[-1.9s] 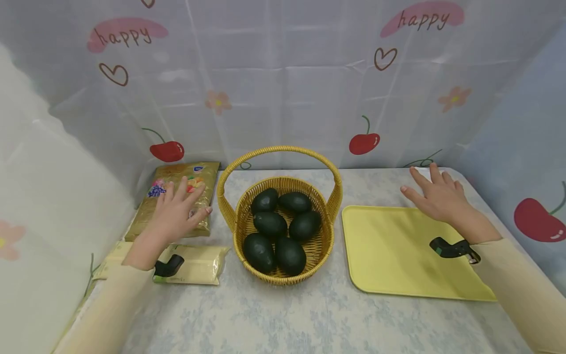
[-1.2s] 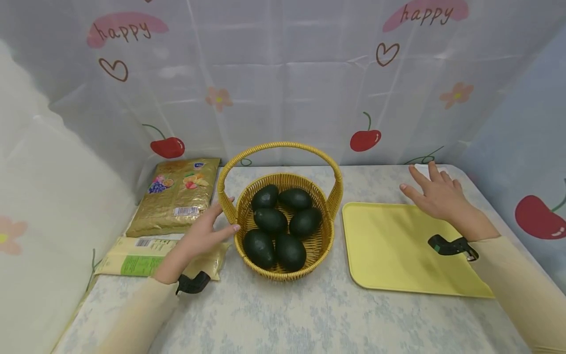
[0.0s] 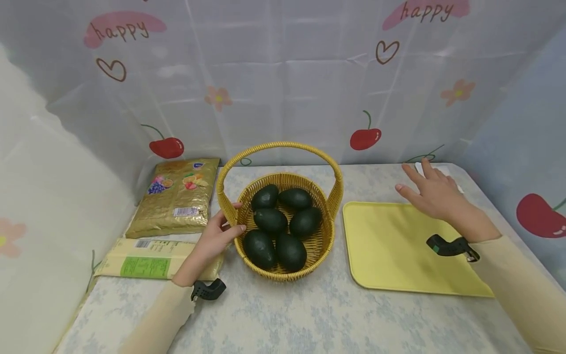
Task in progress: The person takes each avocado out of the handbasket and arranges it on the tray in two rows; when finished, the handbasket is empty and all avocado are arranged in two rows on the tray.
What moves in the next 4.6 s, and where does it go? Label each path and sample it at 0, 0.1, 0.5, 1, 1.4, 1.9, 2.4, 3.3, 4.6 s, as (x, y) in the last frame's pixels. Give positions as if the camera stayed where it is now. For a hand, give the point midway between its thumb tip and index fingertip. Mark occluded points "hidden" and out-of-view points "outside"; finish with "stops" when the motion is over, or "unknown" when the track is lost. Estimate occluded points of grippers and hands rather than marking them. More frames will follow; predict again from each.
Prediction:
right hand: (403, 175) (401, 176) (385, 189) (360, 214) (329, 234) (287, 246) (283, 250) stops

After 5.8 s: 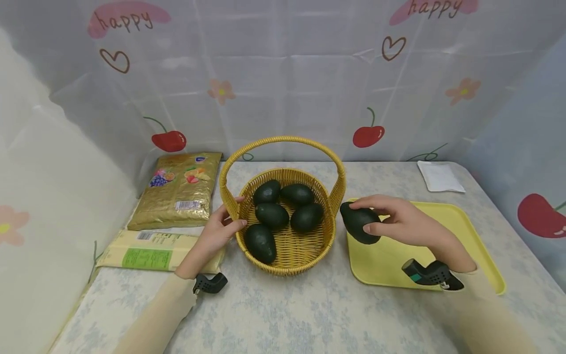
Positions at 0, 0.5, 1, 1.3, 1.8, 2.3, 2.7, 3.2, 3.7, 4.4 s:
dark green avocado: (361, 222) (365, 212) (361, 212) stops
right hand: (360, 219) (364, 206) (359, 205) (358, 204) (359, 202) (365, 198) (378, 189) (357, 205) (294, 228) (257, 241)

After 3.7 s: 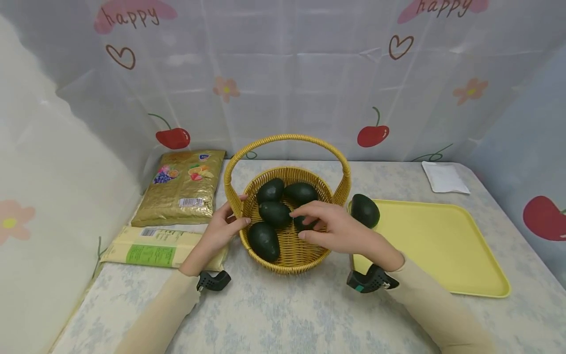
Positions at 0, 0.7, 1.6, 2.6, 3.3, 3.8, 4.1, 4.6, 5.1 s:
dark green avocado: (264, 242) (264, 243) (268, 247) (269, 247) (269, 247) (270, 247) (270, 248) (279, 240) (328, 227)
right hand: (298, 227) (261, 240) (263, 246) (264, 246) (263, 247) (263, 248) (264, 248) (271, 238) (322, 223)

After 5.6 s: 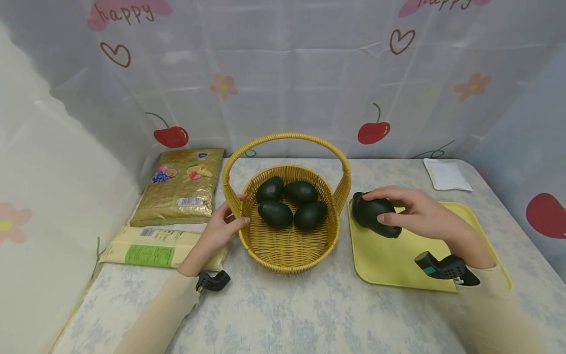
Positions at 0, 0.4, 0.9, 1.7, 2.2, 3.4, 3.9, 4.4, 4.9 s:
dark green avocado: (378, 216) (399, 207) (409, 207) (410, 210) (412, 208) (411, 206) (409, 207) (406, 210) (411, 207)
right hand: (373, 209) (396, 198) (408, 197) (405, 200) (407, 198) (409, 197) (407, 195) (406, 200) (410, 198)

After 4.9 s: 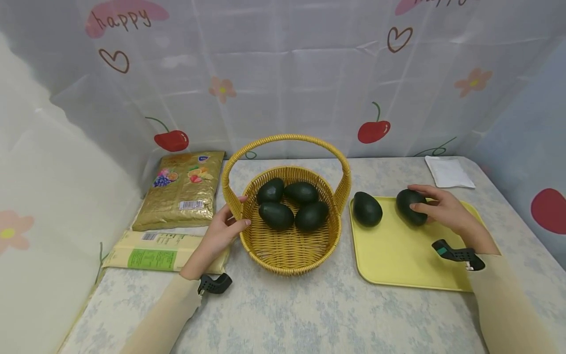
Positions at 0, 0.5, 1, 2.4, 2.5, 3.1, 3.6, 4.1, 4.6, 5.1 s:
dark green avocado: (276, 215) (276, 215) (276, 215) (276, 215) (276, 215) (276, 215) (276, 215) (273, 218) (270, 225) (270, 225)
right hand: (412, 196) (416, 194) (424, 191) (364, 216) (354, 220) (294, 219) (277, 225) (271, 225) (265, 229) (265, 228)

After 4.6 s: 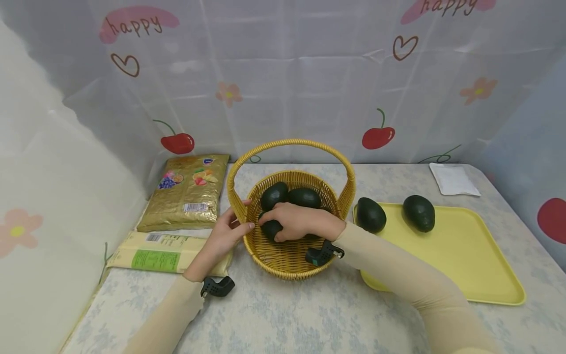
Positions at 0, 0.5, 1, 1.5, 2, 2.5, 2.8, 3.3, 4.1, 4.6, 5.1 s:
dark green avocado: (273, 228) (274, 229) (274, 230) (276, 230) (297, 224) (338, 233) (360, 236) (404, 228) (465, 214) (476, 219) (473, 221)
right hand: (269, 232) (269, 232) (270, 233) (271, 232) (294, 229) (336, 237) (359, 238) (405, 228) (464, 207) (467, 209) (463, 210)

